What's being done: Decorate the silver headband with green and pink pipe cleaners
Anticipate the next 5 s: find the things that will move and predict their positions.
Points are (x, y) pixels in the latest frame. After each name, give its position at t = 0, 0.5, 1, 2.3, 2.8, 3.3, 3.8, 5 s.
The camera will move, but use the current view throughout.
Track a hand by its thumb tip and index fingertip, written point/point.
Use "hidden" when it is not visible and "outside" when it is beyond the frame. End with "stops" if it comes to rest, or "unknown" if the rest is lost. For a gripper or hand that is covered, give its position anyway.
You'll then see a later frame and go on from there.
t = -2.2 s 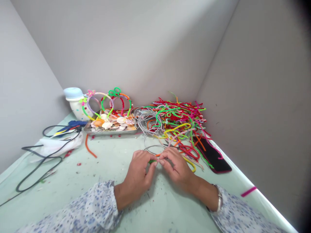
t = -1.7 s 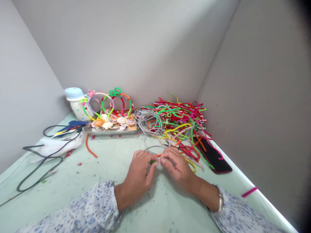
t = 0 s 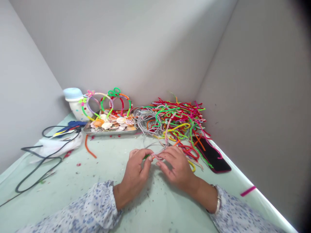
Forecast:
light pink pipe cleaner: (167, 138) (158, 176) (160, 178) (162, 179) (163, 177) (166, 174) (167, 173) (169, 170)
left hand: (151, 156)/(155, 156) (150, 156)/(154, 156) (150, 157)/(154, 156) (155, 159)/(156, 160) (156, 161)/(156, 163) (156, 162)/(156, 165) stops
right hand: (159, 163)/(158, 159) (164, 180)/(157, 179) (174, 193)/(155, 183) (164, 159)/(160, 155) (165, 160)/(161, 158) (164, 162)/(161, 161) stops

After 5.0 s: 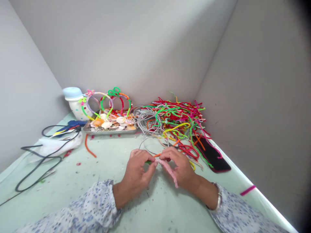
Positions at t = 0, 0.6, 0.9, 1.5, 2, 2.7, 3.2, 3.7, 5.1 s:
light pink pipe cleaner: (169, 170) (169, 169) (170, 169) (174, 165) (173, 169) (182, 162) (183, 161) (183, 162) (183, 146)
left hand: (155, 161)/(156, 165) (155, 162)/(156, 165) (155, 162)/(155, 166) (155, 163)/(158, 163) (154, 159)/(156, 160) (153, 160)/(155, 157) (154, 159)/(157, 160) stops

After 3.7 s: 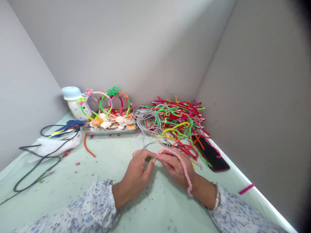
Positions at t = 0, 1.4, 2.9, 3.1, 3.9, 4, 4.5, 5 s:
light pink pipe cleaner: (182, 161) (183, 145) (179, 139) (179, 139) (168, 133) (167, 134) (167, 146) (158, 172)
left hand: (154, 159)/(157, 159) (154, 160)/(157, 160) (155, 161)/(157, 162) (155, 160)/(157, 161) (152, 156)/(155, 154) (151, 155)/(154, 153) (151, 155)/(155, 152) (148, 153)/(151, 151)
right hand: (163, 158)/(156, 157) (160, 158)/(157, 158) (160, 159)/(158, 161) (160, 159)/(158, 159) (165, 159)/(162, 156) (163, 159)/(159, 154) (163, 164)/(158, 160) (167, 179)/(157, 173)

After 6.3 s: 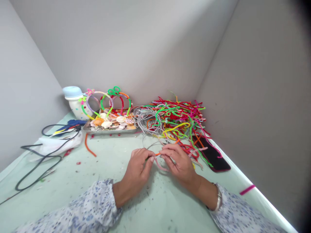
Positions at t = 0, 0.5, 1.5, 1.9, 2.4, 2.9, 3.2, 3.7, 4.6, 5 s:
light pink pipe cleaner: (164, 170) (165, 173) (165, 179) (164, 175) (164, 175) (164, 173) (166, 173) (168, 170) stops
left hand: (154, 157)/(157, 160) (156, 160)/(158, 166) (155, 163)/(158, 168) (155, 161)/(156, 161) (155, 160)/(156, 161) (155, 161)/(155, 163) stops
right hand: (164, 156)/(160, 153) (166, 159)/(159, 156) (166, 161)/(158, 159) (165, 158)/(159, 156) (165, 158)/(158, 156) (164, 158)/(158, 157) (164, 159)/(158, 158) stops

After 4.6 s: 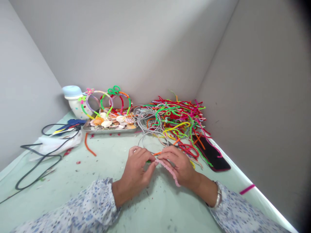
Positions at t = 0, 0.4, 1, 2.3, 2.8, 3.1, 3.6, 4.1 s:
light pink pipe cleaner: (169, 170) (169, 168) (171, 169) (172, 156) (172, 155) (174, 152) stops
left hand: (156, 161)/(156, 164) (155, 161)/(156, 164) (156, 160)/(157, 164) (153, 150)/(152, 152) (153, 149)/(151, 151) (153, 149)/(150, 153) (153, 150)/(152, 147) (152, 147)/(154, 149)
right hand: (162, 161)/(157, 159) (162, 161)/(157, 159) (163, 159)/(158, 158) (160, 151)/(155, 149) (160, 149)/(157, 147) (160, 150)/(156, 150) (161, 147)/(158, 147) (160, 146)/(158, 148)

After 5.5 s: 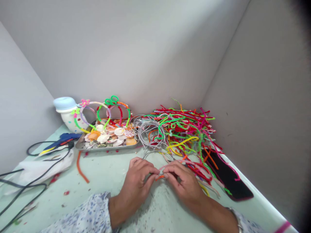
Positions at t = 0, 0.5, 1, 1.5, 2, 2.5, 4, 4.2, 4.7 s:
light pink pipe cleaner: (187, 163) (186, 159) (180, 150) (179, 151) (176, 152) (174, 153) (161, 191) (159, 191) (165, 185)
left hand: (158, 174)/(160, 175) (158, 173)/(159, 174) (159, 175)/(159, 178) (158, 174)/(160, 176) (157, 174)/(160, 179) (157, 175)/(159, 181) (152, 166)/(155, 169) (151, 165)/(154, 167) (154, 168)/(157, 172)
right hand: (167, 173)/(163, 174) (168, 173)/(162, 173) (169, 174)/(164, 176) (168, 173)/(164, 174) (168, 173)/(164, 176) (168, 174)/(163, 176) (173, 216)/(160, 206) (177, 221)/(163, 208) (169, 177)/(164, 173)

